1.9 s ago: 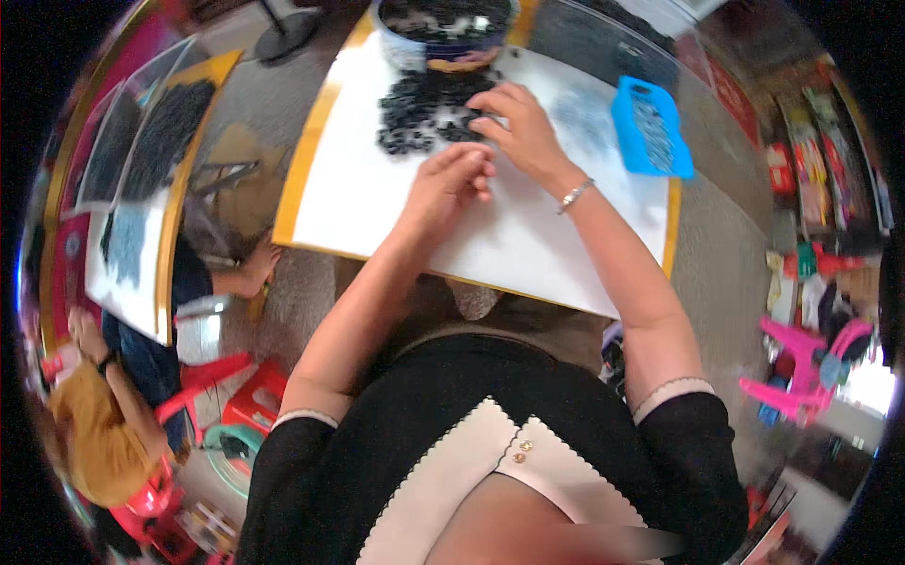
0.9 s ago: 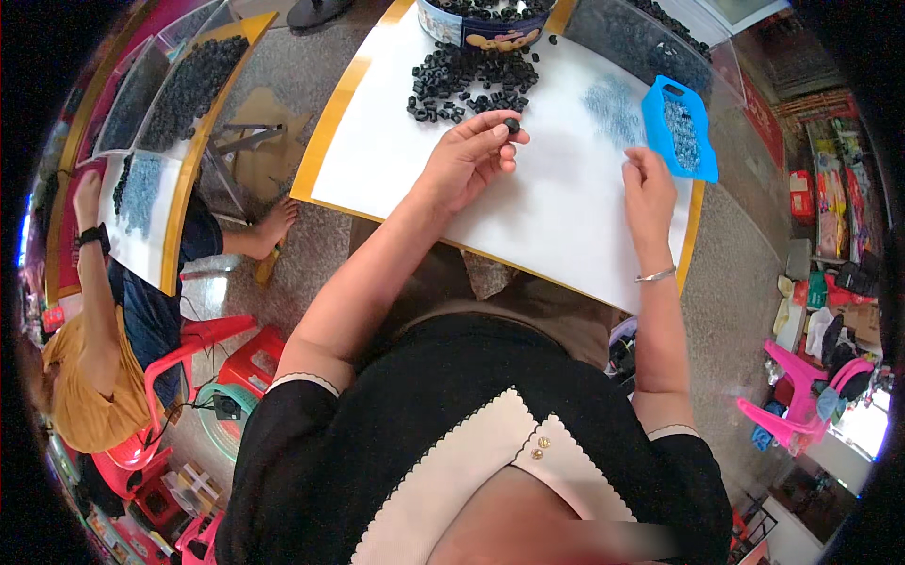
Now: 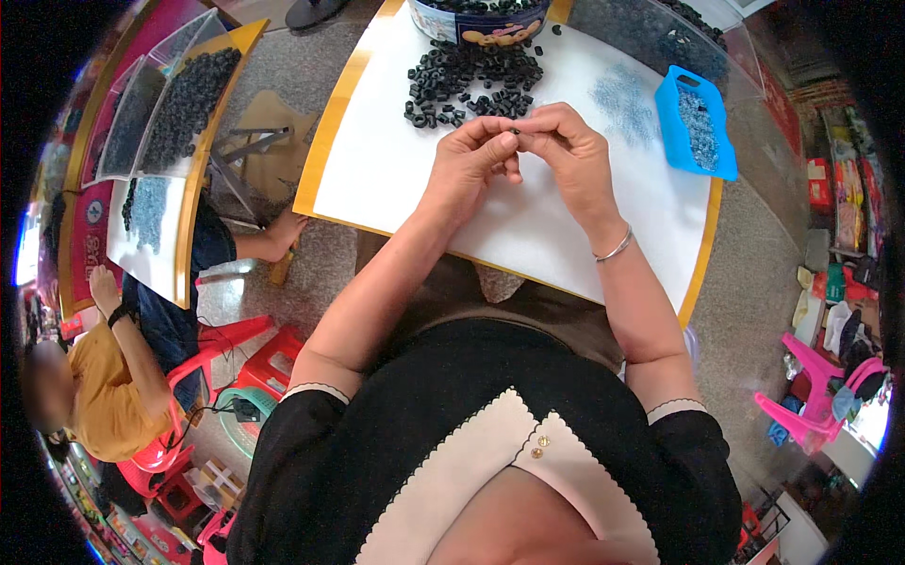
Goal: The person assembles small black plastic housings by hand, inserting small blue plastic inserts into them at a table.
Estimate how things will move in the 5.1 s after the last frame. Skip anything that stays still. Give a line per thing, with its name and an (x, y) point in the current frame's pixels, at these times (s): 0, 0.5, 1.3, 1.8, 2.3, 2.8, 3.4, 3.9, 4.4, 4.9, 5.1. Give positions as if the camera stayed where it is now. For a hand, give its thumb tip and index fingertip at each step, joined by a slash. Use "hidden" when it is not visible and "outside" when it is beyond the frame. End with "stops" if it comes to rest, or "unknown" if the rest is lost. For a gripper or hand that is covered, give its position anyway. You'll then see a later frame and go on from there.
small black plastic housing: (513, 131) (506, 132) (511, 129) (535, 144) (512, 129) (506, 126) (509, 129) stops
small black plastic cap: hidden hidden hidden hidden (535, 101) (516, 118) (512, 126) (509, 125) (506, 130) hidden hidden
left hand: (511, 135)/(520, 127) (493, 122)/(506, 123) (500, 124)/(514, 123) (524, 140)/(536, 139) (500, 123)/(514, 122) (495, 120)/(507, 119) (498, 122)/(506, 123) (496, 121)/(512, 128) stops
right hand: (524, 138)/(520, 127) (521, 144)/(508, 122) (554, 112)/(543, 100) (539, 100)/(536, 93) (541, 108)/(537, 98) (525, 123)/(519, 112) (522, 128)/(520, 119) (515, 132)/(512, 122) (515, 134)/(516, 123) (520, 135)/(511, 123) (516, 138)/(507, 124)

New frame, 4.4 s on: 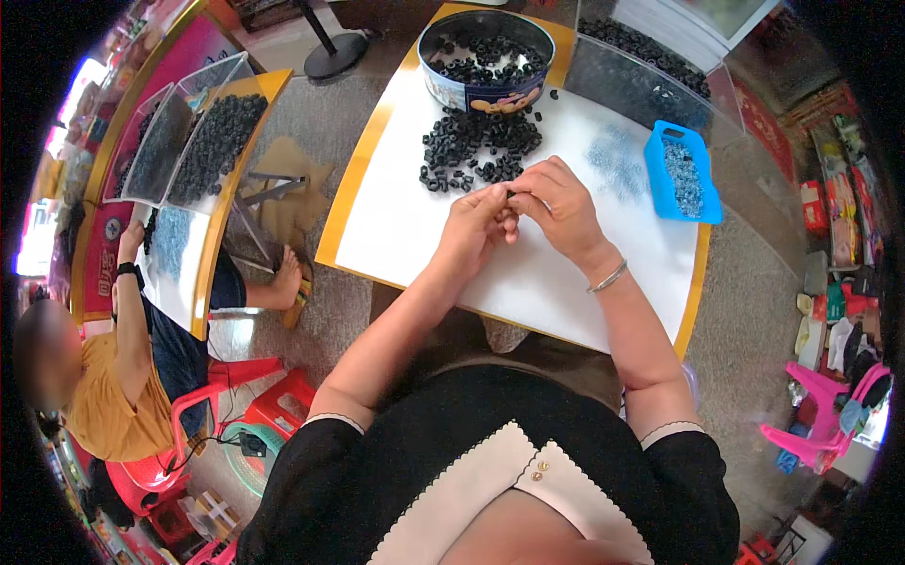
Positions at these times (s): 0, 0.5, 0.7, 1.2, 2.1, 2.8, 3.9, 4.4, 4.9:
left hand: (501, 185)/(519, 194) (500, 187)/(518, 192) (503, 189)/(519, 194) (500, 188)/(515, 192) (525, 201)/(532, 209) (527, 200)/(531, 214) (497, 181)/(513, 180) (501, 188)/(514, 181) (508, 187)/(521, 181)
right hand: (518, 198)/(519, 188) (523, 198)/(515, 187) (519, 201)/(511, 188) (516, 207)/(508, 187) (585, 68)/(588, 53) (533, 167)/(528, 153) (519, 188)/(508, 173) (524, 196)/(517, 179) (609, 191)/(606, 183)

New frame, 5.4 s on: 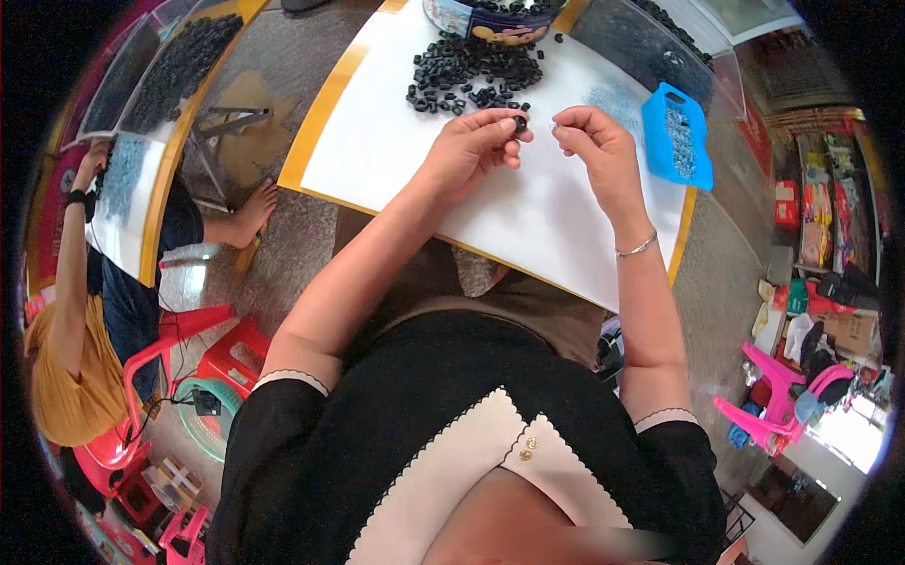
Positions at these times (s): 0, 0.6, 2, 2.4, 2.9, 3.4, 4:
small black plastic cap: hidden hidden (541, 112) (535, 117) (525, 124) (525, 132) hidden
tiny blue plastic insert: (554, 126) (527, 127) (516, 117) (517, 118) hidden hidden hidden
left hand: (510, 122)/(523, 120) (517, 126)/(531, 120) (506, 117)/(521, 114) (507, 116)/(522, 113) (512, 123)/(524, 120) (515, 126)/(525, 120) (525, 135)/(538, 145)
right hand: (560, 130)/(557, 125) (536, 130)/(536, 124) (546, 118)/(534, 103) (544, 123)/(538, 112) (538, 128)/(530, 116) (534, 138)/(529, 123) (532, 149)/(534, 132)

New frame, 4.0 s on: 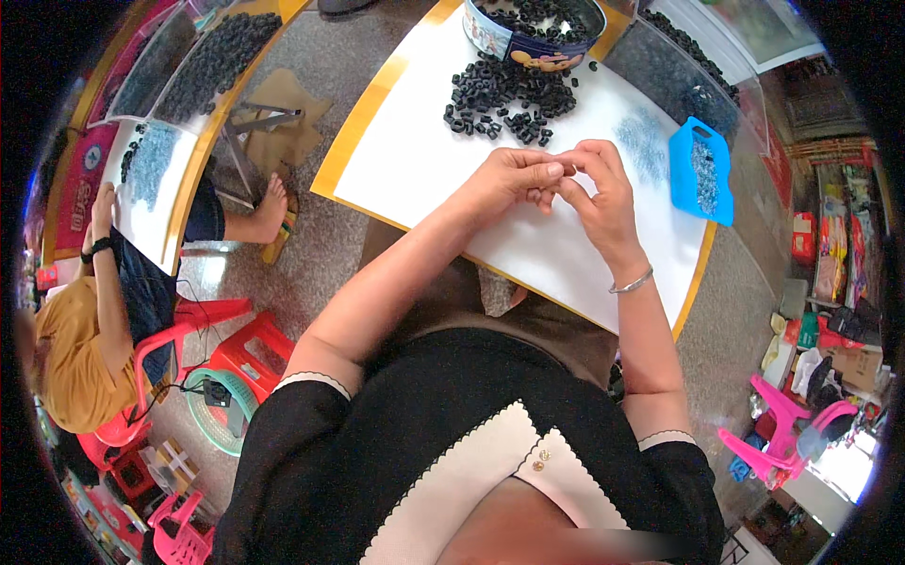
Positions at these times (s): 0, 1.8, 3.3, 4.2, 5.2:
left hand: (558, 164)/(569, 174) (563, 165)/(557, 184) (515, 129)/(538, 131) (533, 142)/(549, 138) (536, 145)/(549, 143)
right hand: (563, 178)/(566, 161) (536, 113)/(524, 93) (598, 133)/(599, 128) (628, 147)/(620, 140) (580, 157)/(574, 152)

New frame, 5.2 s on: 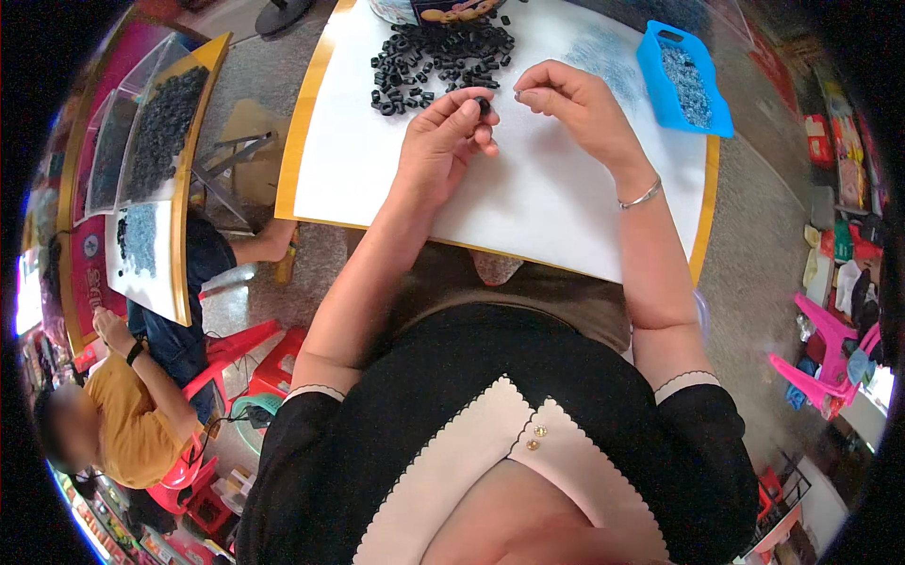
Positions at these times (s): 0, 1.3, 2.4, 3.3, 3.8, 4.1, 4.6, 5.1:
small black plastic housing: (482, 106) (436, 95) (480, 103) (487, 111) (486, 112) (486, 112) hidden hidden
tiny blue plastic insert: (516, 95) (436, 95) hidden hidden hidden hidden hidden hidden
left hand: (471, 101)/(489, 94) (410, 94)/(440, 82) (464, 100)/(480, 91) (477, 106)/(486, 101) (493, 113)/(506, 110) (475, 104)/(493, 100) (480, 105)/(496, 98) (484, 114)/(501, 114)
right hand: (526, 98)/(521, 95) (515, 90)/(515, 87) (505, 98)/(497, 85) (493, 118)/(497, 106) (494, 127)/(501, 111) (500, 123)/(498, 96) (492, 124)/(478, 98) (477, 126)/(459, 97)

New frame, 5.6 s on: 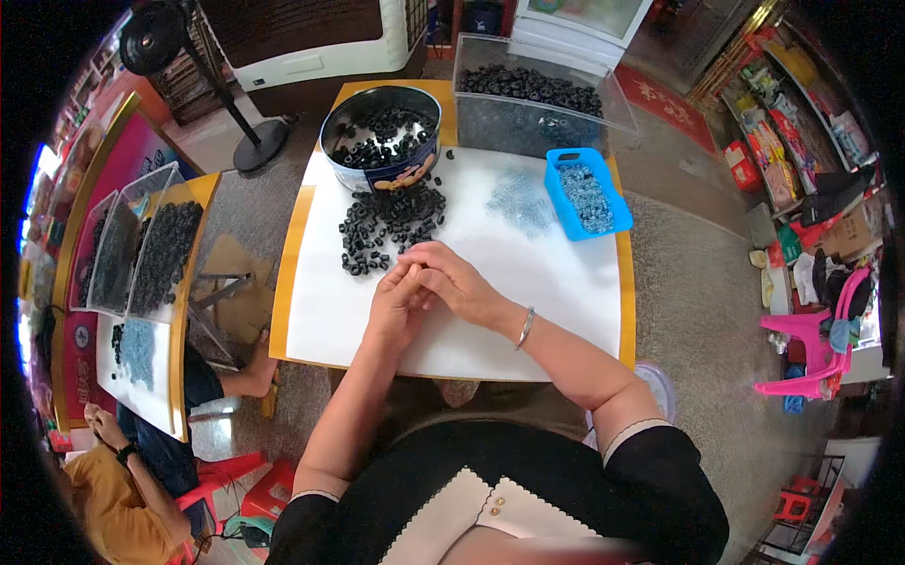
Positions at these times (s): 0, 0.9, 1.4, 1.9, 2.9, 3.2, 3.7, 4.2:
right hand: (422, 273)/(407, 258) (432, 281)/(418, 257) (436, 279)/(425, 252) (438, 279)/(441, 257) (431, 285)/(442, 279) (434, 280)/(436, 272) (432, 284)/(421, 261) (430, 283)/(421, 255)

